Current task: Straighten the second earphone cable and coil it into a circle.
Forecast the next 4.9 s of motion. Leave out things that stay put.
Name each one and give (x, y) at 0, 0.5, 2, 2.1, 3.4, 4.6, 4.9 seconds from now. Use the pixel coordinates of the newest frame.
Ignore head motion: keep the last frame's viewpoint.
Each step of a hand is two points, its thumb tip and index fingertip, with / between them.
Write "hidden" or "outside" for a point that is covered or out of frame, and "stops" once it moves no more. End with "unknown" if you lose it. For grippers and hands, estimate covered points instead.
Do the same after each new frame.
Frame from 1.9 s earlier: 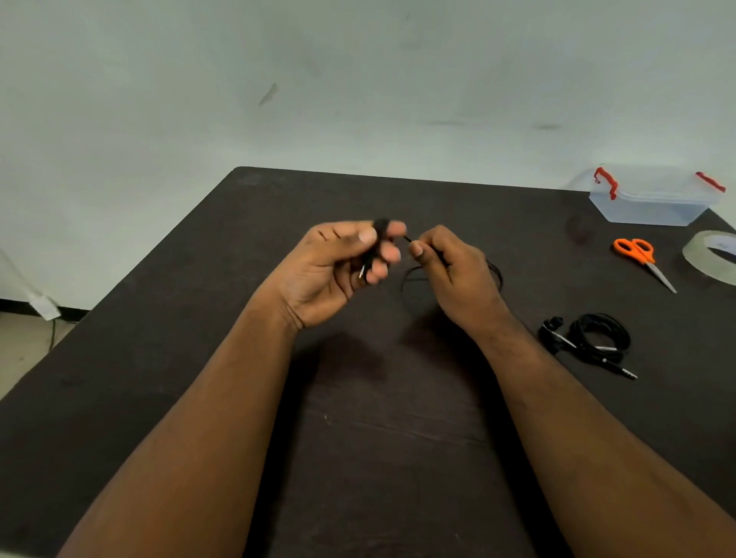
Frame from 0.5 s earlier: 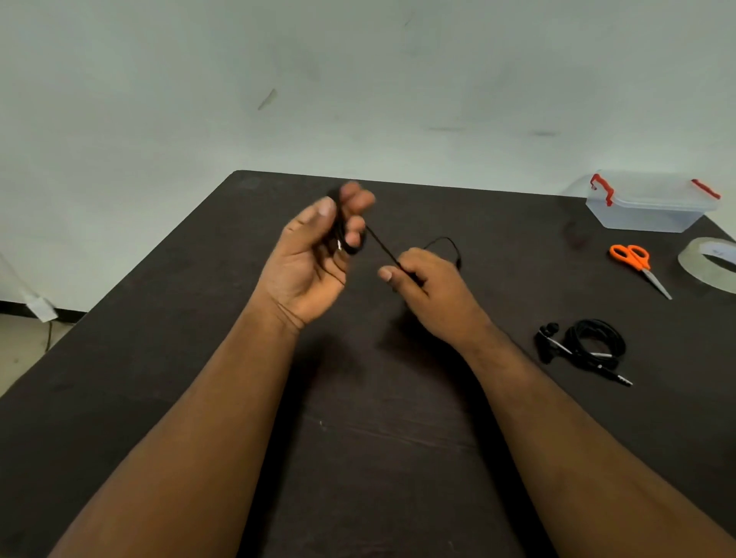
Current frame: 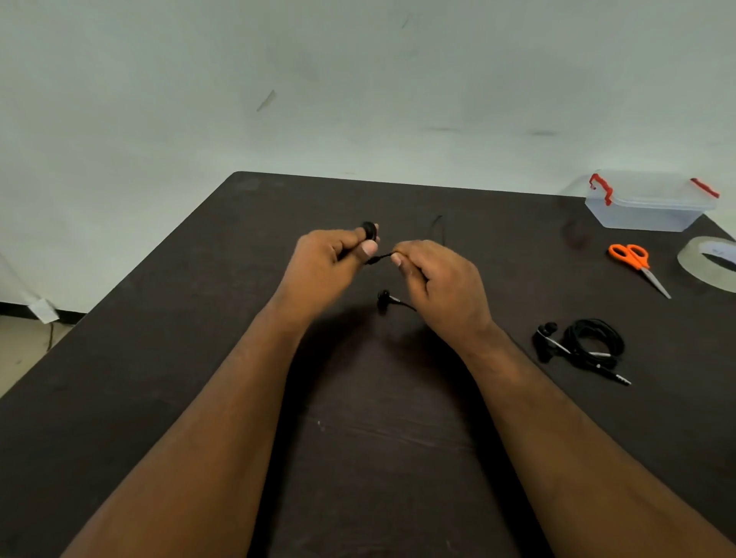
black wired earphones: (369, 242) (369, 290) (369, 268) (365, 258) (370, 243) (374, 263) (375, 259)
left hand: (375, 244)/(372, 249) (386, 272)/(399, 286) (382, 255)/(388, 280) (370, 240)/(382, 257) (380, 267)/(389, 240) (376, 227)/(370, 251) (373, 225)/(377, 248)
right hand: (401, 251)/(396, 253) (400, 247)/(408, 262) (403, 246)/(406, 252) (405, 245)/(408, 250) (395, 257)/(392, 250) (388, 256)/(391, 232) (386, 258)/(383, 244)

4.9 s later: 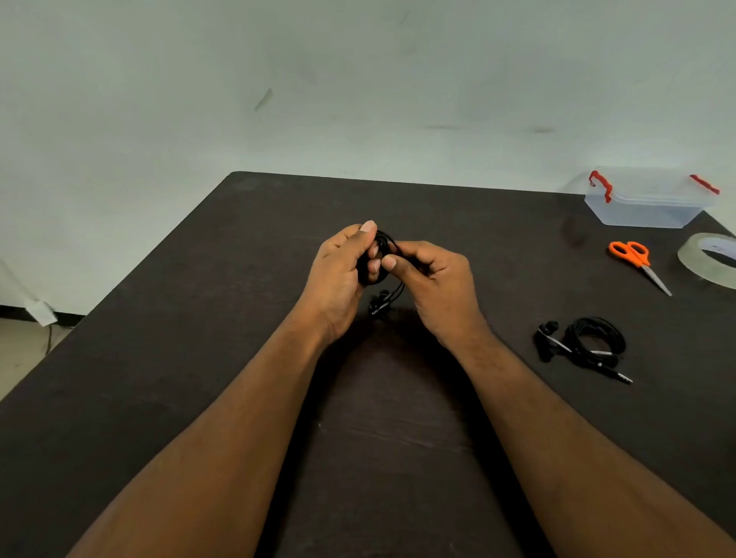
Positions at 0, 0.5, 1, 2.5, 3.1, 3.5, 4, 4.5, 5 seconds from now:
black wired earphones: (375, 259) (384, 258) (387, 282) (395, 260) (401, 258) (396, 265) (400, 263) (399, 253) (400, 256)
left hand: (372, 225)/(377, 248) (376, 226)/(389, 247) (395, 252)/(392, 265) (380, 237)/(391, 234) (384, 240)/(391, 232) (386, 245)/(403, 240) (388, 245)/(398, 258) (379, 237)/(387, 247) (381, 234)/(397, 250)
right hand: (386, 258)/(382, 244) (400, 248)/(392, 241) (394, 261)/(388, 258) (388, 256)/(384, 250) (400, 252)/(400, 236) (400, 259)/(394, 240) (413, 254)/(417, 220) (411, 251)/(409, 223) (407, 254)/(419, 226)

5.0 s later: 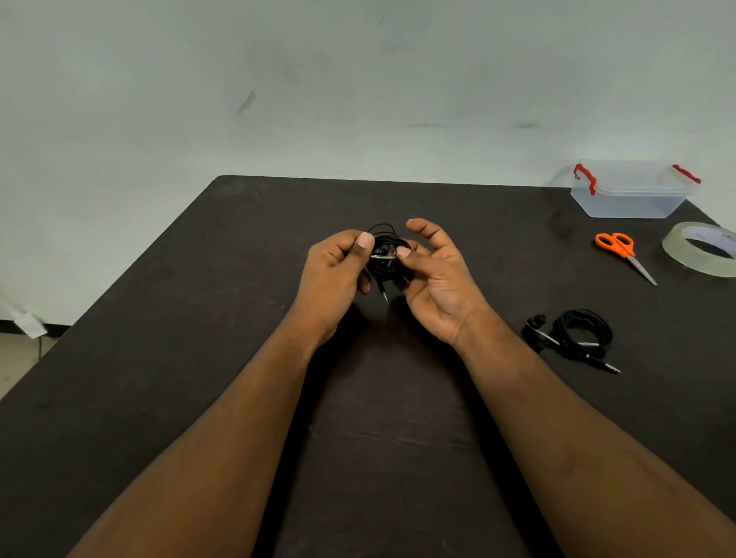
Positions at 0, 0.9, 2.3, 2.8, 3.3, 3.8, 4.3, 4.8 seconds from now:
black wired earphones: (386, 255) (386, 258) (379, 273) (369, 284) (375, 288) (373, 291) (373, 289) (368, 288)
left hand: (366, 233)/(383, 249) (376, 243)/(375, 269) (363, 246)/(379, 267) (350, 264)/(364, 272) (368, 266)/(374, 271) (361, 266)/(361, 275) (359, 262)/(358, 284) (349, 255)/(359, 270)
right hand: (393, 252)/(404, 224) (395, 258)/(392, 235) (403, 268)/(392, 245) (384, 271)/(375, 273) (383, 270)/(392, 291) (378, 268)/(381, 279) (381, 262)/(375, 243) (384, 260)/(376, 238)

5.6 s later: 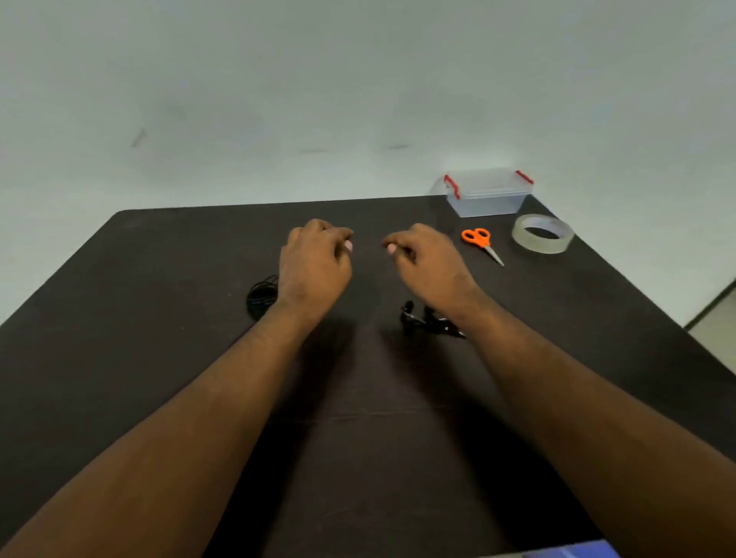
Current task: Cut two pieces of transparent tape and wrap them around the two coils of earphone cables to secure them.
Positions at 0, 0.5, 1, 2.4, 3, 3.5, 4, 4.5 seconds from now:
orange-handled scissors: (482, 243) (482, 243) (487, 255) (289, 383) stops
roll of transparent tape: (542, 234) (542, 234) (538, 237) (283, 261) (296, 261) (326, 279) (345, 297) (293, 330)
piece of transparent tape: hidden hidden hidden hidden (241, 245) (247, 257) (291, 314) (291, 311)
left hand: (342, 240)/(346, 229) (480, 251)/(497, 238) (484, 243)/(485, 246) (290, 286)/(283, 277) (209, 253)/(203, 255) (193, 266)/(186, 265) (254, 316)/(246, 317) (251, 319)/(246, 317)
right hand: (392, 248)/(383, 246) (575, 247)/(560, 230) (546, 247)/(536, 237) (302, 276)/(301, 259) (308, 274)/(348, 266) (357, 277)/(387, 273) (385, 299)/(394, 286) (337, 294)/(340, 291)

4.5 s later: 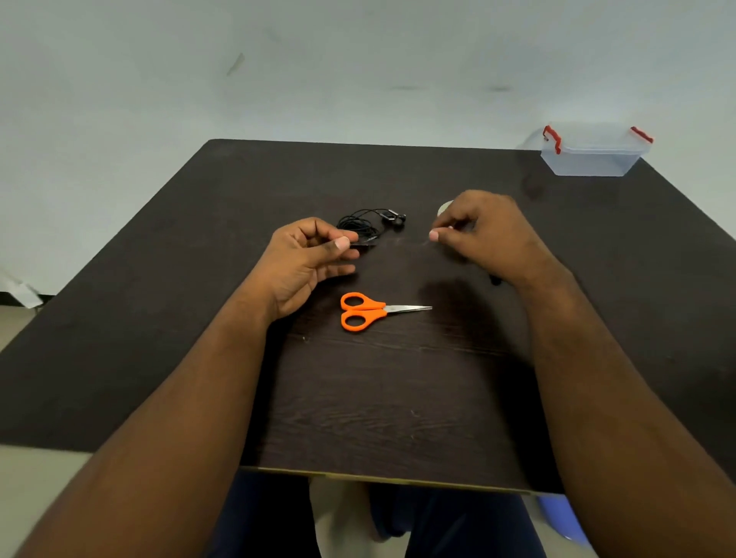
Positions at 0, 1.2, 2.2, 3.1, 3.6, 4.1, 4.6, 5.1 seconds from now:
orange-handled scissors: (376, 311) (424, 305) (426, 226) (411, 231) (420, 244) (418, 306) (416, 296) (416, 296)
piece of transparent tape: (385, 242) (355, 239) (367, 240) (369, 240) (337, 225) (352, 229) (356, 245) (393, 202)
left hand: (346, 244)/(342, 241) (344, 242)/(347, 229) (351, 239)/(348, 226) (352, 242)/(351, 232) (328, 220)/(325, 216) (341, 227)/(339, 221) (359, 246)/(339, 193) (340, 242)/(340, 213)
right hand: (430, 231)/(433, 229) (432, 319)/(439, 298) (445, 242)/(451, 203) (427, 232)/(424, 211) (441, 237)/(437, 218) (439, 290)/(451, 286) (360, 255)/(356, 235) (396, 208)/(406, 184)

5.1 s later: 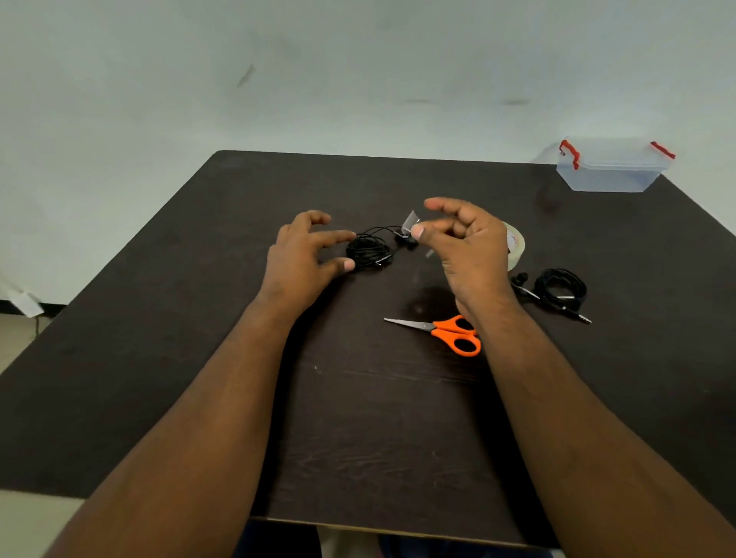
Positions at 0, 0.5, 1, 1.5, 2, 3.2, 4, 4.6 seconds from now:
black wired earphones: (369, 251) (373, 249) (369, 233) (385, 244) (403, 236) (375, 232) (393, 231) (386, 234)
piece of transparent tape: (411, 223) (398, 230) (394, 239) (380, 277) (396, 254) (388, 243) (385, 241) (383, 236)
left hand: (353, 262)/(353, 231) (358, 262)/(362, 256) (351, 237)/(354, 237) (376, 246)/(377, 244) (384, 246)/(394, 224) (365, 231)/(362, 221) (379, 226)/(378, 217) (377, 229)/(373, 215)
right hand: (414, 229)/(425, 204) (400, 235)/(405, 216) (398, 237)/(403, 198) (383, 274)/(368, 234) (396, 256)/(397, 233) (389, 242)/(417, 221) (386, 234)/(418, 220) (387, 234)/(414, 212)

